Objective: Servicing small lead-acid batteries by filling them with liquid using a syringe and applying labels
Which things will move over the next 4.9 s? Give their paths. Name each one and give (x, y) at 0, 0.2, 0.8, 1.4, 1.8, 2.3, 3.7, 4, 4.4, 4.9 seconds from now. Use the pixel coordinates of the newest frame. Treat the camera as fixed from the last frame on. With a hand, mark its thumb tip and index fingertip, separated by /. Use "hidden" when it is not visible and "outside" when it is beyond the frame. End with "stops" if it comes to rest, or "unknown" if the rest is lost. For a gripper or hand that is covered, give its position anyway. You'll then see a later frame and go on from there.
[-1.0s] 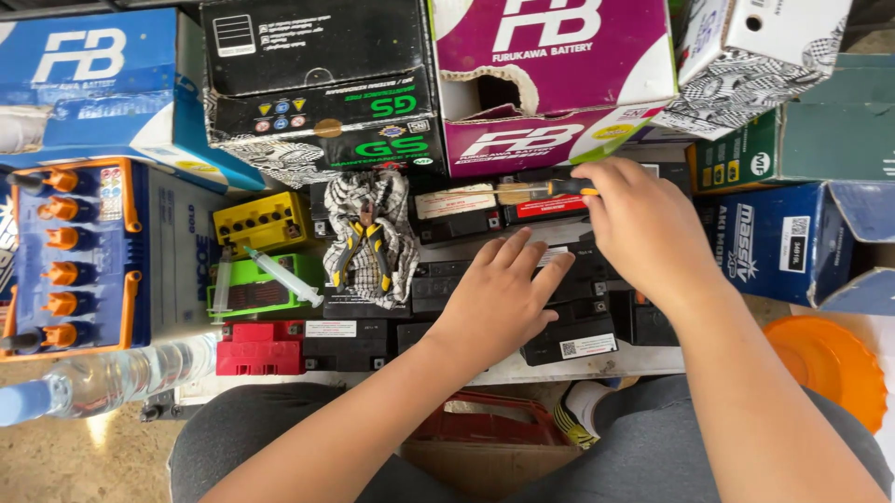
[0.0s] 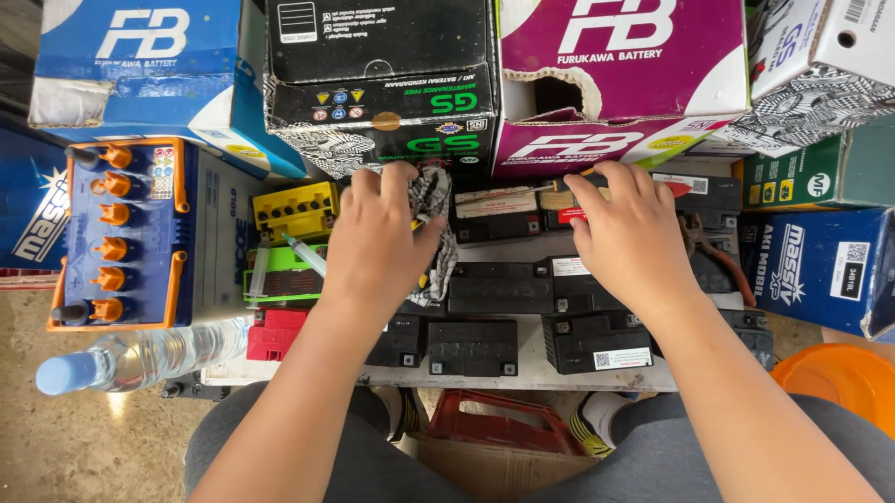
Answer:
black-and-white checkered cloth: (431, 238) (431, 238) (388, 236) (470, 211) (710, 248) (691, 270) (651, 281) (600, 294) (642, 280) (602, 294)
yellow-and-black pliers: (418, 251) hidden hidden hidden hidden (403, 204) stops
left hand: (435, 228)/(408, 177) (436, 267)/(400, 181) (364, 252)/(323, 158) (385, 241)/(394, 164) (390, 234)/(436, 186) (497, 243)/(524, 207) (569, 322)/(578, 284) (554, 324)/(558, 279) (525, 244)/(524, 224) (512, 230)/(524, 214)
right hand: (584, 224)/(572, 183) (578, 222)/(570, 176) (413, 295)/(396, 202) (524, 214)/(527, 189) (778, 230)/(811, 207) (683, 267)/(698, 232) (646, 293)/(636, 248) (612, 306)/(597, 272) (639, 276)/(641, 243) (607, 300)/(604, 266)

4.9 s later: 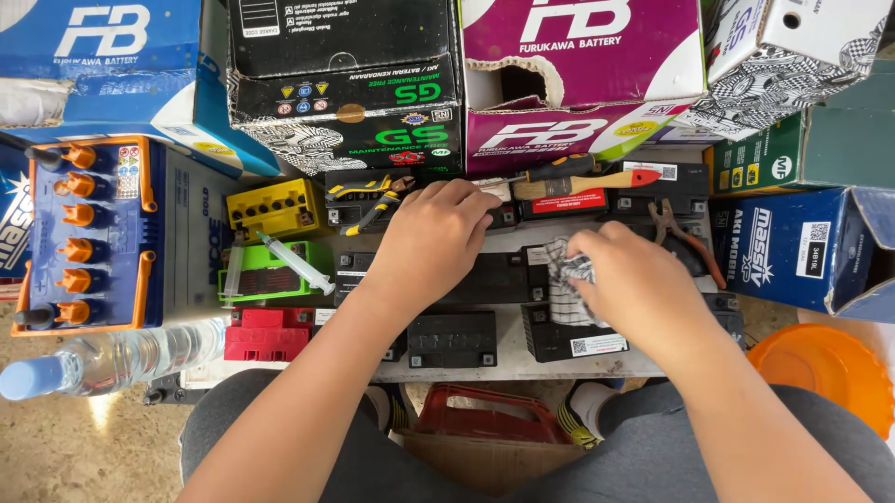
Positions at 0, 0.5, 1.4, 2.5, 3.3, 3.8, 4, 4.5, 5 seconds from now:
black-and-white checkered cloth: (568, 279) (455, 289) (348, 229) (277, 201) (209, 224) stops
black-and-yellow screwdriver: (552, 169) (552, 169) (552, 169) (552, 169) (533, 181) (413, 190) (409, 189) (389, 177) (378, 187)
left hand: (480, 220)/(492, 204) (445, 236)/(455, 208) (481, 277)/(497, 184) (338, 234)/(290, 158) (407, 207)/(406, 166) (433, 199)/(448, 156) (412, 201)/(439, 167) (372, 200)/(372, 170) (353, 202)/(360, 184)
right hand: (577, 287)/(575, 254) (499, 305)/(468, 259) (492, 235)/(472, 201) (571, 211)/(570, 160) (565, 189)/(556, 167) (480, 197)/(473, 166) (461, 196)/(455, 170) (497, 202)/(501, 157) (582, 210)/(572, 192)

